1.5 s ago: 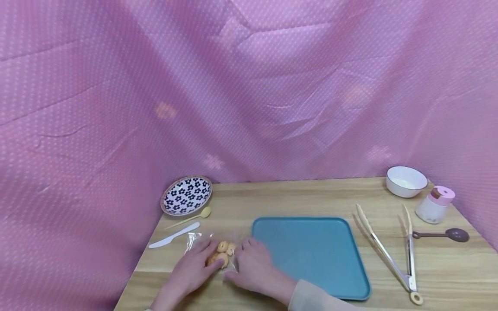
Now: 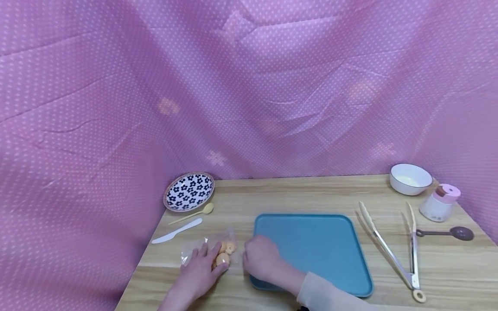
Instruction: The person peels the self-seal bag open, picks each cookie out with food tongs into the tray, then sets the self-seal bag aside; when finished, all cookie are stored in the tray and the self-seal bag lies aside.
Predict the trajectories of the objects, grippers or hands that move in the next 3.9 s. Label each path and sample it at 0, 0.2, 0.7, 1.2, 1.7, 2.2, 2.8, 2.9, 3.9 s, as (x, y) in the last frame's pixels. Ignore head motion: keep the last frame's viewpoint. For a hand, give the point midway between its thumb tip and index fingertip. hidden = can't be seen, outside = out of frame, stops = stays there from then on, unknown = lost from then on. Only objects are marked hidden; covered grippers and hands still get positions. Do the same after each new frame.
metal food tongs with cream tips: (399, 250) (399, 250) (399, 250) (399, 250) (399, 250) (399, 250) (399, 250) (399, 250) (391, 239)
right hand: (245, 257) (242, 259) (225, 245) (226, 245) (237, 238) (255, 223) (387, 223) (406, 233) (393, 243)

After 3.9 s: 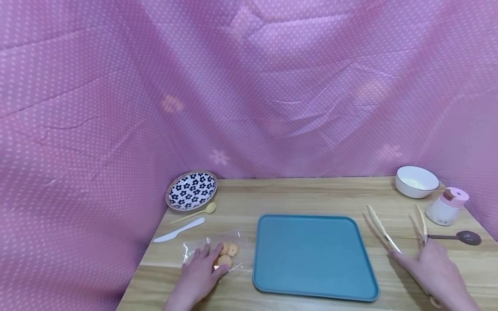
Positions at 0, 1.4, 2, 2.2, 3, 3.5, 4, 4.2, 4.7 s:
metal food tongs with cream tips: (408, 247) (287, 232) (261, 235) (258, 235) (271, 230) (311, 226) (318, 226) (303, 227) (263, 240)
small scalloped cookie with center hole: (233, 250) (233, 250) (233, 250) (230, 248) (238, 238) (277, 226) (284, 227) stops
left hand: (223, 253) (215, 255) (215, 255) (216, 256) (216, 257) (216, 257) (215, 257) (213, 256) (210, 254)
right hand: (399, 247) (284, 234) (257, 236) (255, 235) (268, 231) (309, 228) (316, 227) (300, 229) (261, 240)

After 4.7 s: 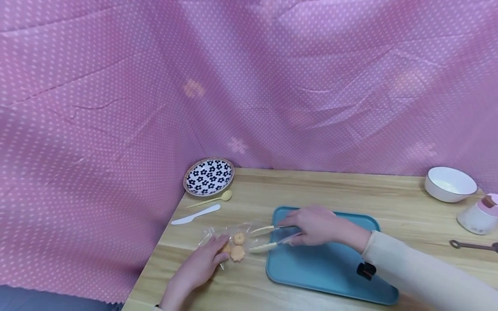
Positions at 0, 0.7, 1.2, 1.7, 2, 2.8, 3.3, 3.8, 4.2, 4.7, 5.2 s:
metal food tongs with cream tips: (281, 235) (271, 230) (274, 227) (293, 222) (336, 220) (370, 230) (298, 233) (271, 240) (269, 242) (274, 239) (341, 228)
small scalloped cookie with center hole: (239, 238) (238, 237) (242, 235) (258, 227) (296, 218) (328, 226) hidden hidden hidden hidden (329, 226)
round scalloped sandwich cookie: (237, 253) (237, 253) (237, 253) (237, 253) (237, 253) (237, 253) (237, 253) (237, 253) (236, 253) (241, 249) (301, 224)
right hand: (279, 234) (269, 230) (271, 227) (292, 222) (334, 221) (364, 230) (297, 234) (269, 239) (266, 241) (272, 239) (337, 230)

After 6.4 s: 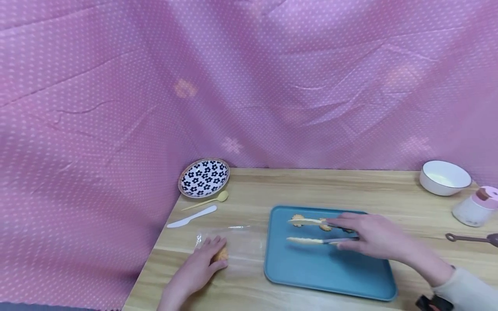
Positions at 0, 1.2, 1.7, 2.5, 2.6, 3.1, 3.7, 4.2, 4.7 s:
metal food tongs with cream tips: (328, 232) (284, 238) (279, 239) (275, 237) (271, 239) (252, 242) (256, 239) (294, 228) (358, 246)
golden flower-shaped cookie: (221, 254) (221, 254) (221, 254) (221, 254) (221, 254) (221, 254) (225, 251) (258, 234) (315, 244)
right hand: (326, 234) (282, 238) (278, 239) (273, 236) (269, 239) (249, 241) (253, 239) (293, 229) (355, 247)

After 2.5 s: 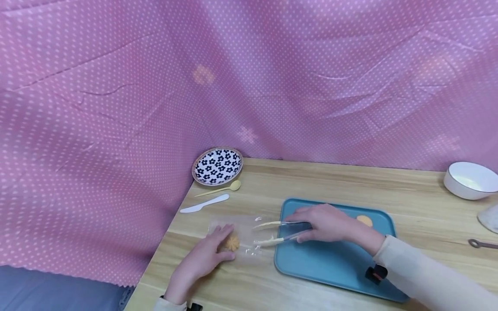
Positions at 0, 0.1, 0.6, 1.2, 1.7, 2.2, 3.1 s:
metal food tongs with cream tips: (288, 231) (284, 233) (265, 234) (269, 231) (309, 222) (376, 246) (441, 244)
golden flower-shaped cookie: (233, 243) (233, 243) (233, 243) (236, 241) (271, 226) (328, 241) (328, 242)
right hand: (286, 230) (282, 232) (262, 233) (266, 231) (307, 224) (372, 246) (440, 246)

